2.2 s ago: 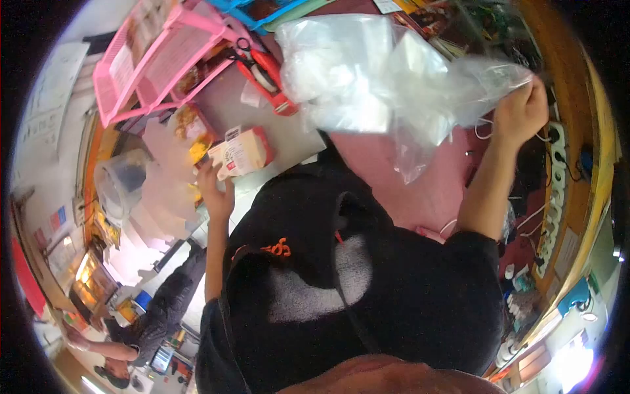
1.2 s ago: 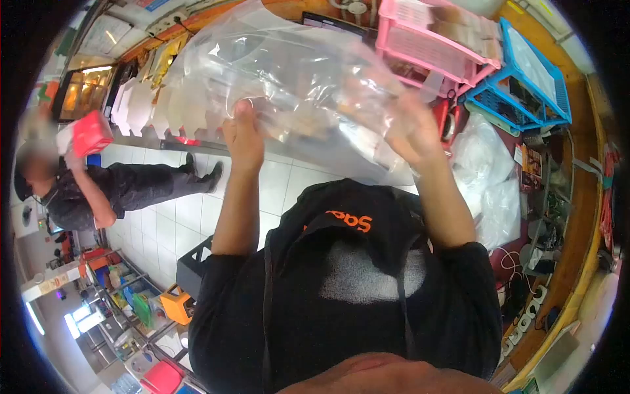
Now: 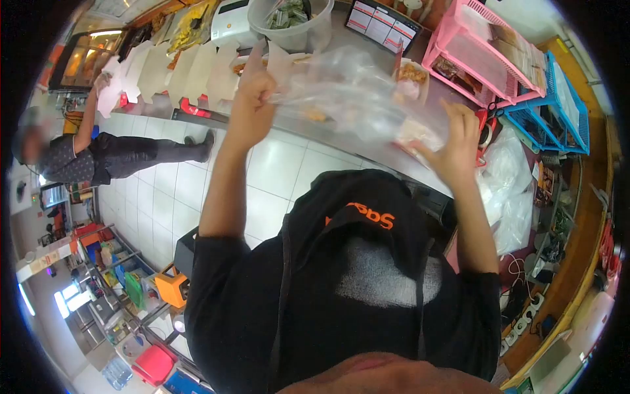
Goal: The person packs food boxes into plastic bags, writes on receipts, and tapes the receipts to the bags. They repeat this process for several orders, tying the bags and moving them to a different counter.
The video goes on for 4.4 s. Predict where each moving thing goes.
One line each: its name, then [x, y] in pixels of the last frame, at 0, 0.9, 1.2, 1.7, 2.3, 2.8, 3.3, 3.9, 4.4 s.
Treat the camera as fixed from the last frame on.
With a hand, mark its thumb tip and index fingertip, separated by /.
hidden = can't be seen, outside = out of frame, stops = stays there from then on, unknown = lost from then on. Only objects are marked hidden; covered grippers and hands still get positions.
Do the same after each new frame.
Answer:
clear plastic bag: [349, 98] [419, 115] [445, 158] [502, 184] [483, 183] [477, 181] [476, 144] [411, 82] [452, 120]
closed red and cream food box: [418, 138] [418, 138] [418, 138] [418, 138] [418, 138] [418, 138] [418, 138] [409, 138] [485, 194]
left hand: [272, 96]/[265, 96] [375, 150]/[367, 135] [395, 204]/[385, 181] [483, 174]/[481, 167] [476, 176]/[475, 170] [467, 171]/[465, 165] [440, 153]/[434, 143] [395, 117]/[366, 105] [424, 142]/[402, 130]
right hand: [427, 130]/[440, 107] [425, 135]/[411, 120] [467, 147]/[460, 131] [514, 194]/[521, 184] [536, 271]/[536, 270] [541, 276]/[541, 276] [486, 172]/[487, 167] [421, 145]/[429, 116] [491, 199]/[505, 160]

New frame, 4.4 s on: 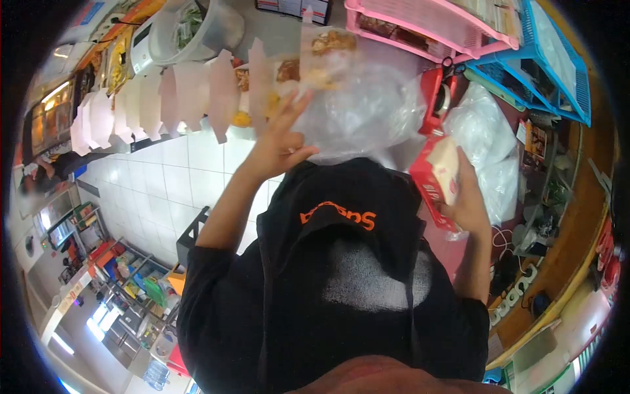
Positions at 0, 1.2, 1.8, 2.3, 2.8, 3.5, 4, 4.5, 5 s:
clear plastic bag: [359, 110] [339, 131] [348, 133] [344, 138] [364, 135] [373, 119] [392, 161] [336, 218] [317, 179]
closed red and cream food box: [438, 179] [345, 124] [360, 127] [362, 135] [335, 124] [351, 119] [337, 162] [323, 117] [292, 116]
left hand: [317, 153]/[289, 145] [289, 97]/[297, 98] [284, 127]/[278, 120] [271, 113]/[271, 119] [379, 138]/[375, 121] [364, 122]/[365, 102] [347, 157]/[371, 110] [267, 188]/[304, 126] [264, 206]/[283, 136]
right hand: [437, 195]/[457, 142] [364, 141]/[358, 103] [400, 142]/[400, 129] [414, 169]/[415, 158] [390, 138]/[407, 96] [366, 127]/[370, 104] [350, 150]/[358, 124] [276, 205]/[260, 162] [248, 259]/[235, 41]

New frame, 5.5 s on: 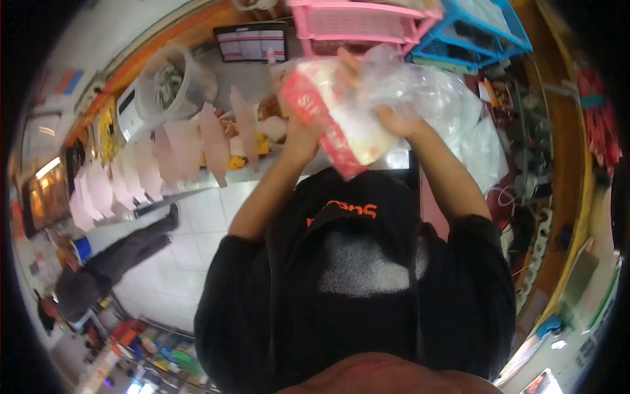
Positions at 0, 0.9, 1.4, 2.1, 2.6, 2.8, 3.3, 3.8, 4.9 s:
clear plastic bag: [369, 98] [338, 125] [351, 123] [351, 134] [377, 145] [375, 143] [346, 126] [441, 143] [389, 276]
closed red and cream food box: [335, 113] [358, 135] [367, 135] [366, 134] [372, 124] [370, 123] [372, 127] [450, 78] [392, 295]
left hand: [328, 117]/[327, 98] [355, 129]/[345, 126] [360, 128]/[354, 130] [358, 138]/[357, 133] [373, 143]/[375, 133] [369, 145]/[368, 136] [360, 130]/[359, 125] [440, 161]/[443, 124] [381, 295]/[395, 289]
right hand: [351, 104]/[334, 78] [510, 116]/[511, 111] [505, 128]/[503, 125] [414, 108]/[410, 107] [375, 134]/[371, 130] [374, 135]/[372, 129] [377, 135]/[377, 127] [460, 122]/[468, 110] [405, 308]/[406, 309]

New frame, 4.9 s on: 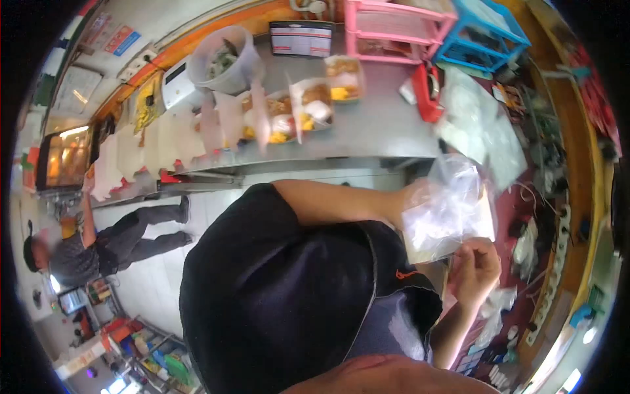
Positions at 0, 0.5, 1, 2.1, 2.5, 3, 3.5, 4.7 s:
clear plastic bag: [448, 202] [437, 381] outside outside outside outside hidden hidden
closed red and cream food box: [453, 225] [448, 381] outside outside outside outside outside hidden
left hand: [443, 220]/[456, 213] [431, 388]/[442, 385] outside outside unknown
right hand: [466, 244]/[467, 244] [435, 385]/[435, 384] outside outside outside unknown

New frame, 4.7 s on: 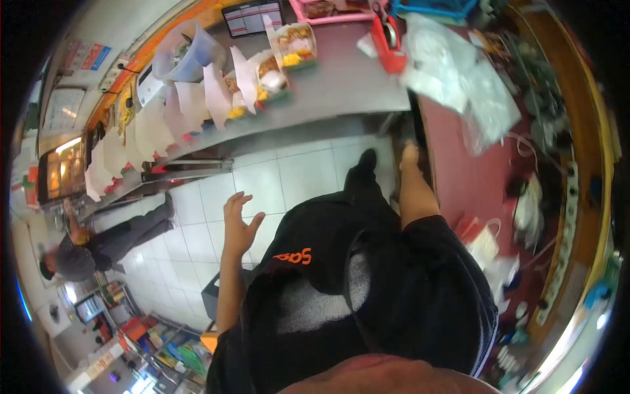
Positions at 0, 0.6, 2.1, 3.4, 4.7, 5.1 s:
long white order receipt: [366, 44] [370, 46] [358, 100] hidden hidden [355, 98]
black pen: hidden [398, 83] hidden [377, 74] [355, 81] [355, 83]
left hand: [261, 213]/[251, 195] [358, 39]/[346, 26] [343, 96]/[344, 74] unknown
right hand: [410, 137]/[412, 144] [385, 82]/[393, 76] [396, 9]/[396, 13] [377, 74]/[377, 68] [348, 85]/[351, 81] [348, 75]/[346, 71]

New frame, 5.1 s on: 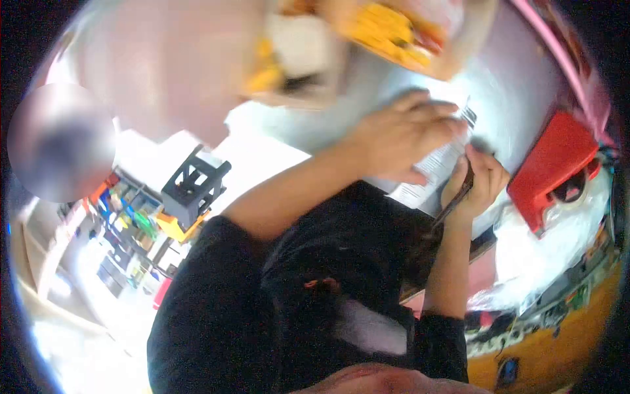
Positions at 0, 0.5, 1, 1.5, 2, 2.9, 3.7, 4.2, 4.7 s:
long white order receipt: [438, 158] [436, 162] [438, 159] [445, 163] [439, 165] [435, 168] [442, 156] [452, 146] [442, 161]
black pen: [458, 195] [448, 178] [447, 178] [493, 208] [500, 206] [457, 206] [463, 230] [440, 198] [447, 188]
left hand: [424, 176]/[466, 132] [358, 149]/[348, 128] [324, 141]/[307, 106] [419, 183]/[456, 149] [408, 177]/[446, 138] [410, 172]/[440, 141] [415, 179]/[450, 141] [376, 209]/[377, 194] [134, 179]/[118, 124]
right hand: [465, 156]/[470, 148] [451, 146]/[456, 130] [452, 146]/[458, 131] [492, 177]/[498, 169] [502, 207]/[508, 208] [446, 180]/[456, 190] [473, 189]/[473, 191] [445, 157]/[452, 148] [443, 156]/[455, 148]

